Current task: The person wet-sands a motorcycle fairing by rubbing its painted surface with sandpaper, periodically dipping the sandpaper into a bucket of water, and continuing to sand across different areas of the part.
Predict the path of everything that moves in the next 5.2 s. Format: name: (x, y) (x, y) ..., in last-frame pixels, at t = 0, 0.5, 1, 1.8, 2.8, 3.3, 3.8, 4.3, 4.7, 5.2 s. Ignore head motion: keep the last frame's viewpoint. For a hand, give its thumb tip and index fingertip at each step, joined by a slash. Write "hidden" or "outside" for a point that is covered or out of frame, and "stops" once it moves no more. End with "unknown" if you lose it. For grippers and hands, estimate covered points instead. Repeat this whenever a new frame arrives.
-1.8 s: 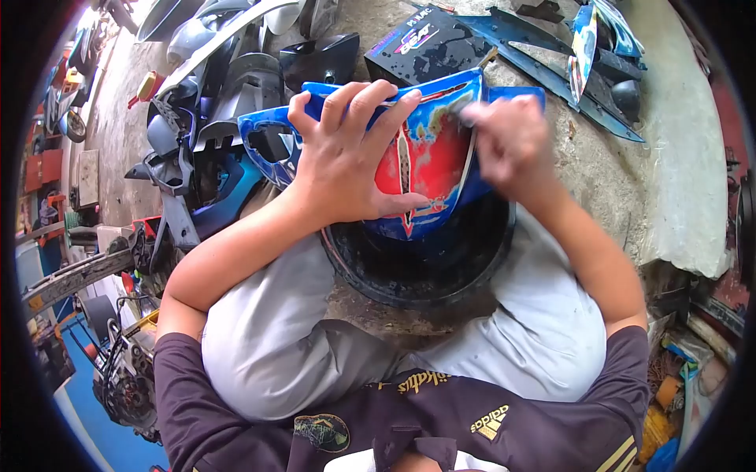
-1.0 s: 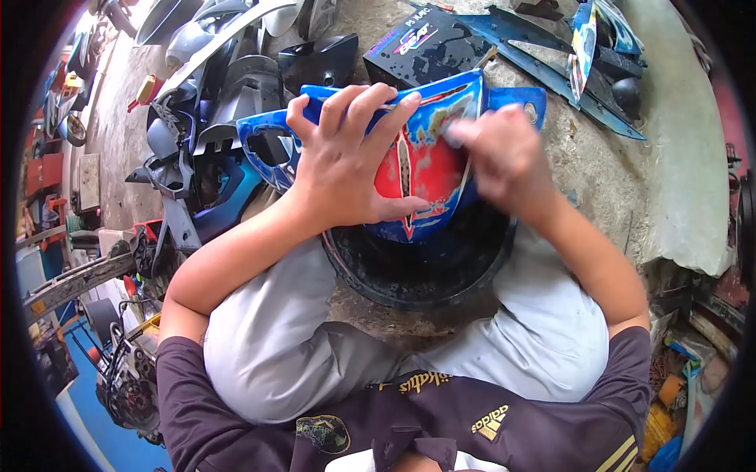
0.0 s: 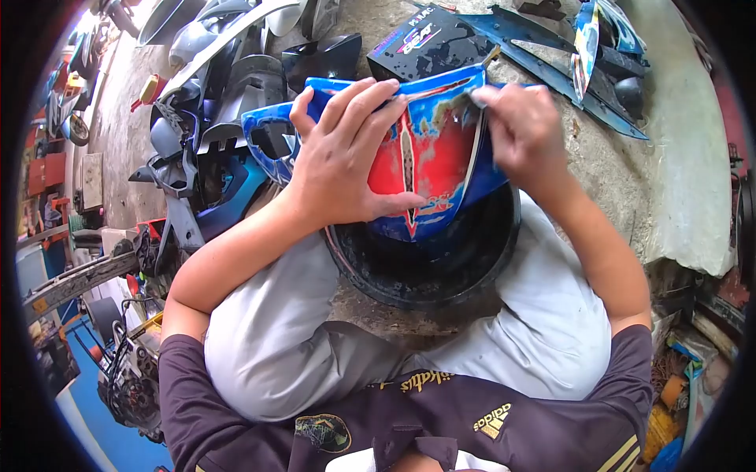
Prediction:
small piece of sandpaper: (477, 98) (475, 97) (440, 137) (450, 131) (472, 108) (473, 100) (448, 133) (477, 97) (450, 145) (485, 88)
left hand: (419, 203)/(399, 101) (421, 204)/(400, 104) (422, 208)/(404, 112) stops
right hand: (485, 116)/(472, 100) (489, 111)/(476, 94) (463, 146)/(444, 131) (471, 136)/(454, 117) (483, 125)/(469, 107) (486, 118)/(476, 99) (473, 138)/(458, 123) (485, 117)/(475, 101) (469, 158)/(452, 142) (495, 105)/(486, 88)

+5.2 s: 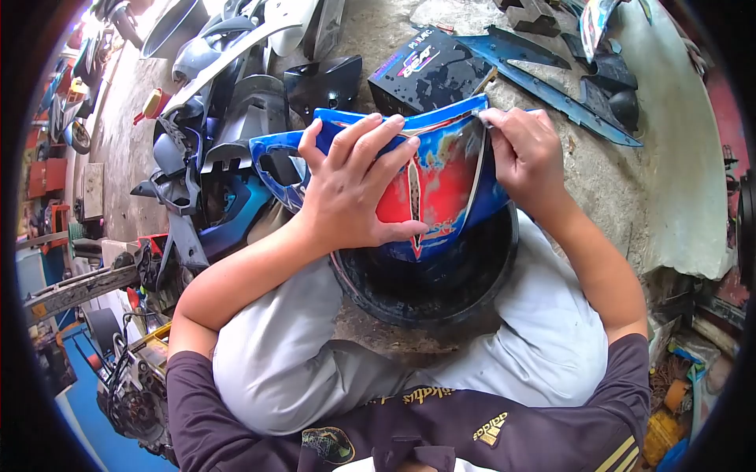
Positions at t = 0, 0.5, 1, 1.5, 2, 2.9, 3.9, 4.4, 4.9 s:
small piece of sandpaper: (483, 117) (447, 177) (469, 144) (478, 129) (471, 134) (456, 154) (446, 186) (475, 134) (480, 118)
right hand: (492, 133)/(484, 117) (467, 184)/(452, 172) (483, 161)/(467, 143) (488, 145)/(478, 126) (488, 148)/(473, 132) (470, 168)/(460, 150) (462, 194)/(452, 181) (481, 157)/(473, 141) (491, 135)/(481, 119)

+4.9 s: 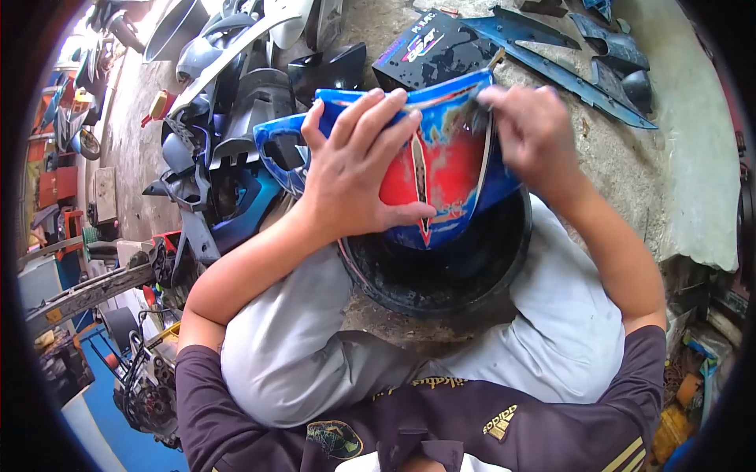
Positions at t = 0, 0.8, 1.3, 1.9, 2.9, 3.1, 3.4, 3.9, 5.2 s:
small piece of sandpaper: (484, 98) (440, 170) (476, 98) (475, 91) (478, 110) (451, 143) (441, 171) (479, 104) (432, 158)
left hand: (432, 212)/(415, 116) (425, 215)/(410, 114) (421, 204)/(416, 94) (429, 181)/(408, 89) (427, 198)/(406, 95) (424, 195)/(405, 93) (417, 203)/(404, 91) (417, 212)/(406, 101) (420, 210)/(409, 101)
right hand: (497, 116)/(485, 99) (466, 171)/(447, 161) (485, 111)/(474, 96) (487, 102)/(471, 91) (493, 128)/(478, 111) (475, 154)/(455, 141) (469, 176)/(450, 168) (493, 121)/(476, 104) (461, 165)/(438, 155)

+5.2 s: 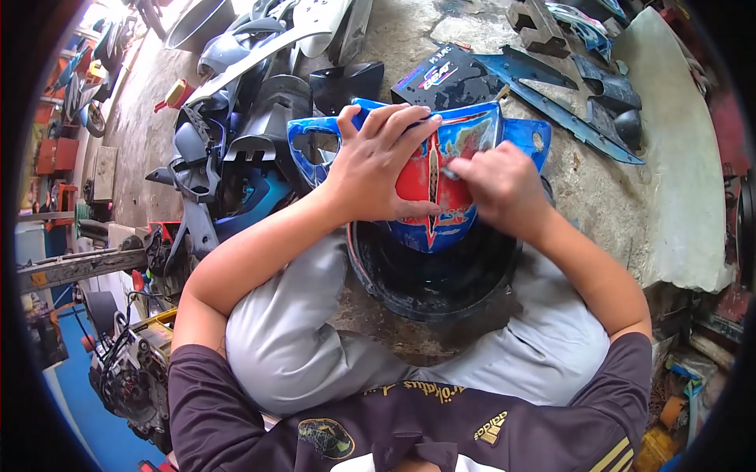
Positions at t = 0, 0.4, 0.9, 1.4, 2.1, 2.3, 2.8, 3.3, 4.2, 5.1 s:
small piece of sandpaper: (449, 170) (480, 126) (451, 175) (449, 166) (489, 113) (480, 126) (469, 146) (475, 142) (450, 162) (472, 144)
right hand: (471, 178)/(455, 168) (494, 141)/(484, 129) (472, 177)/(459, 165) (464, 177)/(452, 169) (490, 129)/(479, 118) (493, 138)/(481, 125) (483, 153)/(469, 142) (489, 152)/(475, 140) (469, 170)/(453, 158) (486, 156)/(473, 143)

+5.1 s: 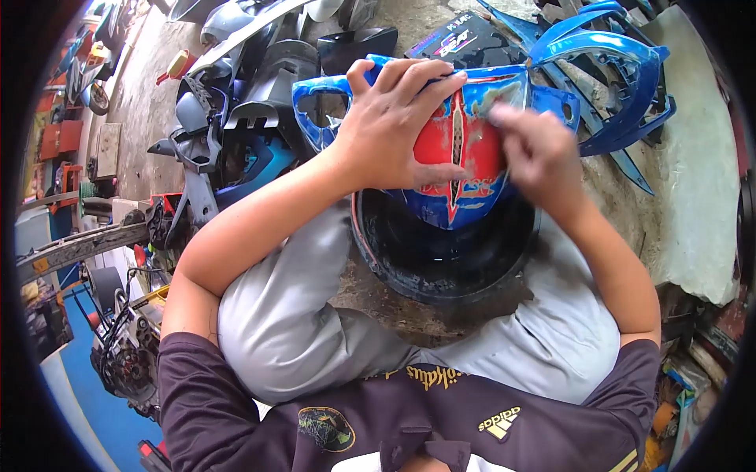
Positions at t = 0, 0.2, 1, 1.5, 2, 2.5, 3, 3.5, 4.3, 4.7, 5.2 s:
small piece of sandpaper: (494, 114) (522, 87) (465, 120) (489, 98) (517, 80) (468, 123) (503, 114) (552, 154) (523, 125) (530, 156) (540, 133)
left hand: (459, 180)/(461, 79) (458, 176)/(460, 76) (458, 174)/(457, 75) (458, 175)/(456, 74) (453, 171)/(450, 70) (453, 159)/(427, 62) (455, 158)/(431, 63) (458, 171)/(430, 76) (451, 164)/(427, 60) (427, 175)/(431, 74) (440, 190)/(428, 70)
right hand: (508, 130)/(495, 113) (530, 99)/(518, 81) (487, 133)/(468, 120) (508, 111)/(494, 97) (524, 86)/(511, 73) (492, 132)/(475, 121) (518, 126)/(509, 114) (559, 172)/(556, 150) (527, 142)/(517, 118) (532, 172)/(531, 150) (549, 143)/(542, 130)

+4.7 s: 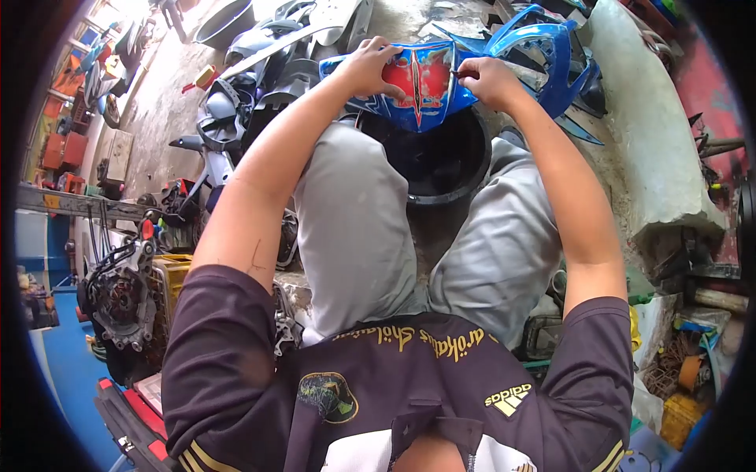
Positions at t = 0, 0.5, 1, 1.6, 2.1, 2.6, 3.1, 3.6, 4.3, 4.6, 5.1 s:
blue and red motorcycle fairing: (415, 81) (414, 81) (414, 85) (414, 91) (416, 105) (419, 113) (415, 110) stops
small piece of sandpaper: (457, 74) (466, 70) (460, 61) (449, 178) hidden hidden hidden hidden hidden hidden hidden
left hand: (402, 99)/(400, 47) (410, 106)/(398, 45) (421, 97)/(395, 47) (415, 113)/(413, 62) (401, 140)/(426, 88) (390, 148)/(427, 107) (388, 144)/(419, 105) (391, 134)/(417, 93) (399, 125)/(418, 85) (397, 132)/(419, 92) (393, 135)/(419, 95)
right hand: (460, 81)/(458, 74) (472, 73)/(468, 71) (464, 68)/(458, 61) (473, 180)/(458, 182) (423, 200)/(419, 203) (430, 190)/(430, 192) (413, 191)/(412, 198) (447, 107)/(428, 105) (458, 186)/(450, 182) (430, 186)/(423, 182) (411, 205)/(407, 202)

